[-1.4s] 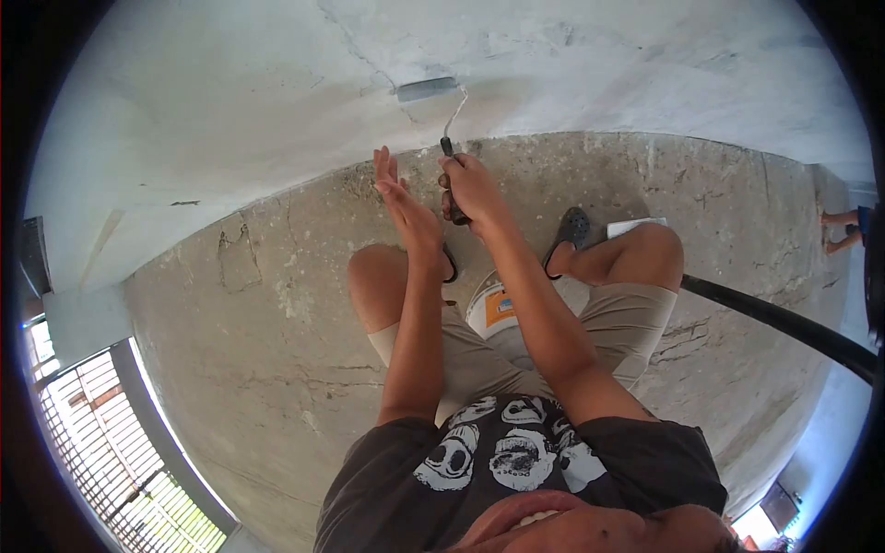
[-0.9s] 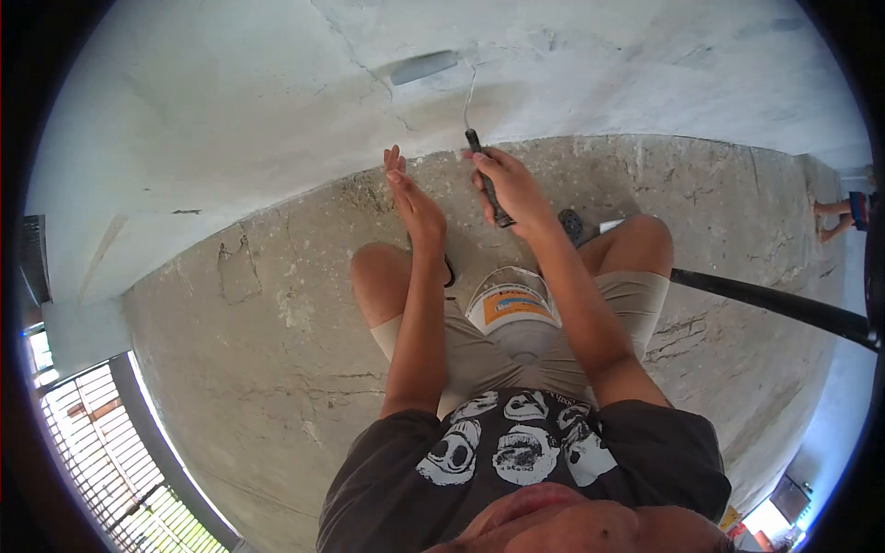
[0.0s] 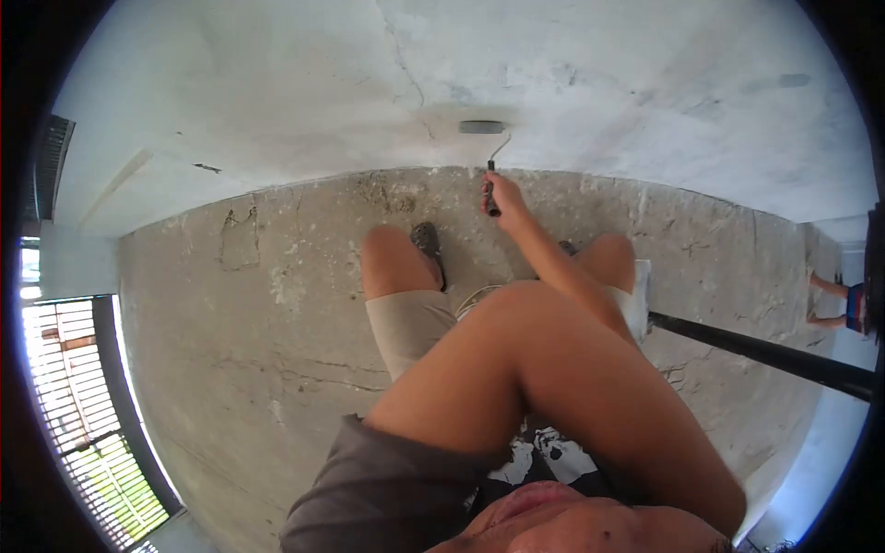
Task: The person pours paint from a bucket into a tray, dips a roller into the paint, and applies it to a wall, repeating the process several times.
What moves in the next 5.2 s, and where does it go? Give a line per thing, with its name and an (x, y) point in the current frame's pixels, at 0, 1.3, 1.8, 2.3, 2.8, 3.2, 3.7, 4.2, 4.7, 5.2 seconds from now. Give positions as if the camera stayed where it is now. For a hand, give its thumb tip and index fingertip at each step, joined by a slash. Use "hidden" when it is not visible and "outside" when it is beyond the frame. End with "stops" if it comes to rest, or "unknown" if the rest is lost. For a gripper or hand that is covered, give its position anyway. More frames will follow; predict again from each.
small paint roller with black handle: (491, 159) (555, 157) (554, 150) (557, 144) (571, 137) (570, 136) (571, 141) (547, 172) (569, 181) (551, 177)
left hand: (746, 468)/(769, 434) (617, 238)/(624, 215) (506, 214)/(500, 206) (506, 219)/(499, 210) (506, 224)/(499, 213) (506, 212)/(501, 199) (508, 214)/(502, 202) (506, 216)/(501, 203) (510, 209)/(504, 197) (513, 206)/(507, 192)
right hand: (486, 172)/(482, 180) (555, 192)/(549, 187) (556, 167)/(545, 171) (560, 165)/(548, 167) (572, 162)/(557, 162) (572, 162)/(557, 163) (573, 162)/(556, 161) (545, 180)/(537, 194) (559, 189)/(555, 200) (547, 190)/(548, 197)

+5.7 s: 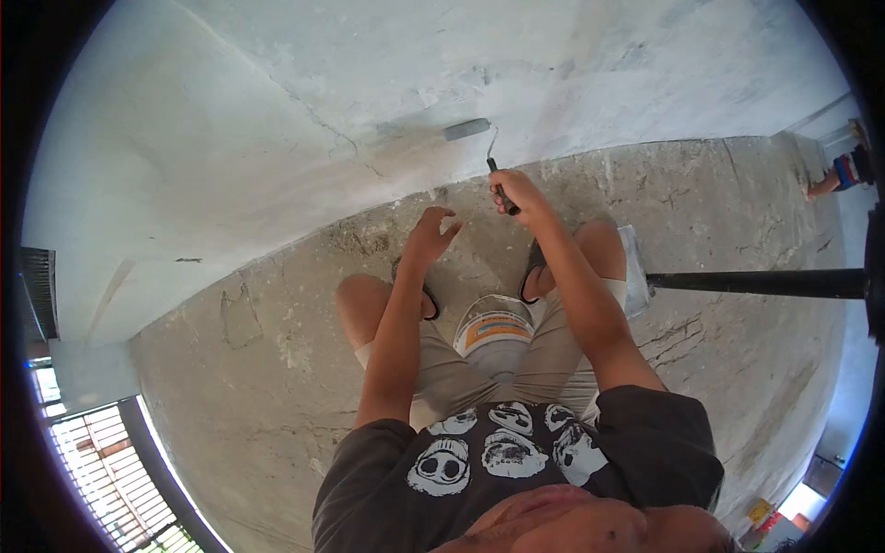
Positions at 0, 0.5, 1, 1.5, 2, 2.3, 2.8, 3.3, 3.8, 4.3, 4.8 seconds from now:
small paint roller with black handle: (489, 158) (488, 158) (473, 163) (469, 170) (471, 170) (515, 161) (550, 148) (532, 150) (526, 155) (524, 144) (518, 153)
left hand: (458, 225)/(449, 214) (465, 228)/(457, 216) (468, 232)/(461, 220) stops
right hand: (493, 181)/(495, 186) (492, 180)/(495, 187) (469, 184)/(473, 193) (468, 188)/(470, 197) (472, 191)/(476, 197) (520, 193)/(516, 195) (552, 165)/(555, 176) (535, 170)/(538, 183) (529, 171)/(534, 182) (526, 169)/(531, 180) (522, 174)/(528, 185)

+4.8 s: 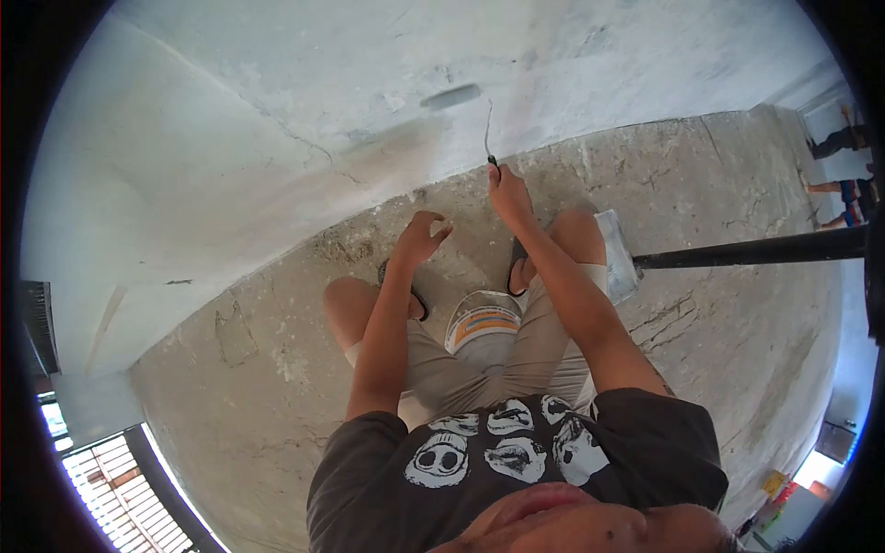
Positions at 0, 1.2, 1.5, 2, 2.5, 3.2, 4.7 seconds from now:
small paint roller with black handle: (487, 147) (485, 149) (485, 152) (530, 129) (523, 132) (517, 137) (493, 152)
right hand: (492, 167)/(499, 177) (490, 168)/(496, 181) (490, 169)/(497, 180) (531, 147)/(532, 159) (525, 150)/(528, 161) (519, 156)/(526, 167) (496, 168)/(505, 179)

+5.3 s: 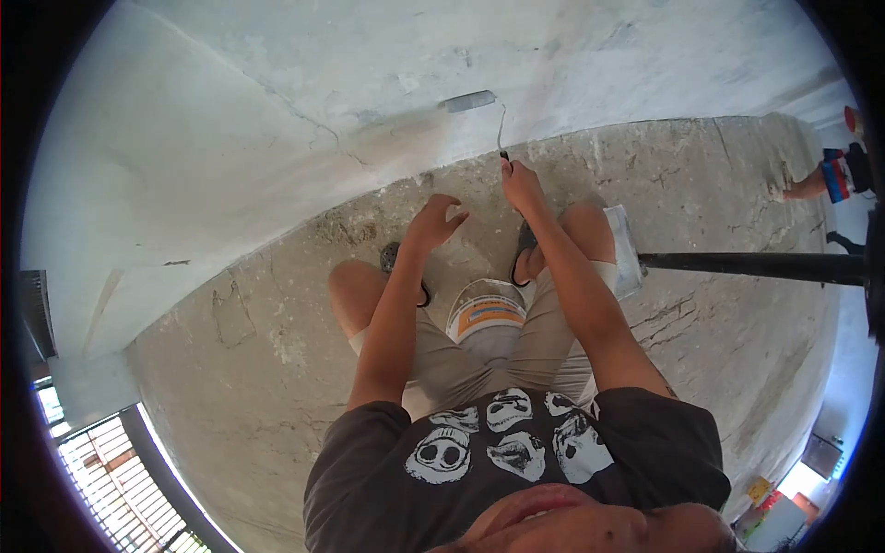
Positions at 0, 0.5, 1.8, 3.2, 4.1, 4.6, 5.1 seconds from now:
small paint roller with black handle: (499, 145) (494, 145) (490, 139) (508, 141) (498, 143) (493, 149) (532, 147)
right hand: (503, 161)/(508, 174) (496, 164)/(502, 175) (496, 158)/(504, 169) (508, 159)/(518, 165) (500, 163)/(510, 166) (494, 163)/(504, 167) (539, 158)/(549, 171)

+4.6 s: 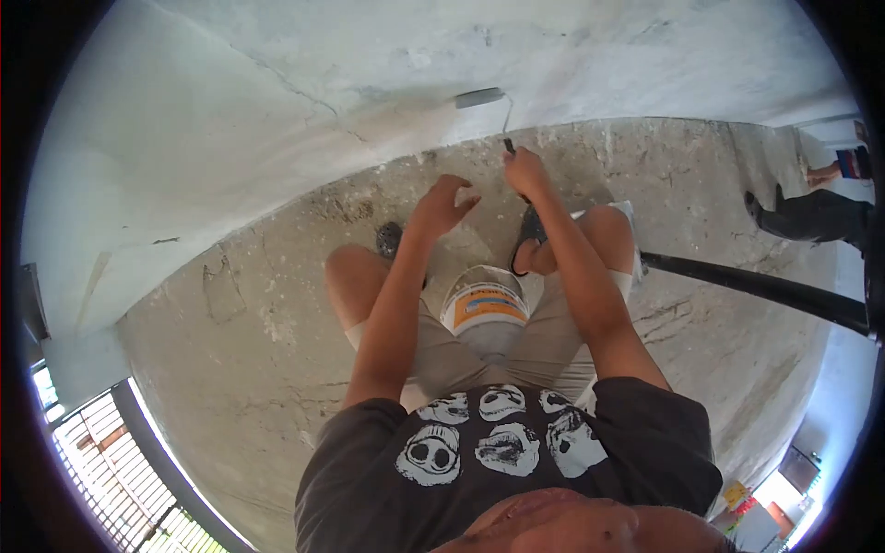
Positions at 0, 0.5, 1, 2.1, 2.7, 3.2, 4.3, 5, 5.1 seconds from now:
small paint roller with black handle: (506, 137) (549, 139) (565, 122) (579, 115) (570, 123) (568, 125) (606, 122) (608, 305) (605, 297)
left hand: (476, 199)/(467, 182) (463, 200)/(453, 186) (471, 207)/(462, 192) (468, 213)/(458, 199) (478, 213)/(467, 198) stops
right hand: (506, 152)/(516, 156) (556, 152)/(565, 167) (567, 137)/(568, 148) (580, 139)/(584, 147) (569, 143)/(573, 153) (569, 144)/(574, 155) (600, 151)/(604, 156) (602, 320)/(602, 327) (597, 314)/(598, 320)

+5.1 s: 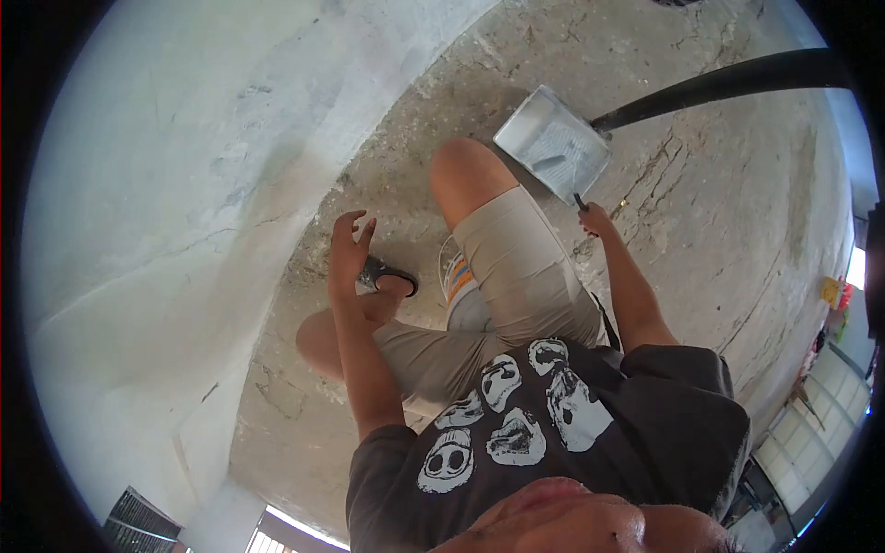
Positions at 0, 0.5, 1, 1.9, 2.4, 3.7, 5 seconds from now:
small paint roller with black handle: (575, 192) (556, 163) (550, 144) (587, 198) (580, 175) (590, 145) (556, 83)
right hand: (578, 213)/(583, 217) (559, 181)/(560, 188) (557, 161)/(562, 161) (589, 217)/(595, 219) (585, 194)/(586, 190) (605, 155)/(605, 157) (560, 118)/(556, 121)

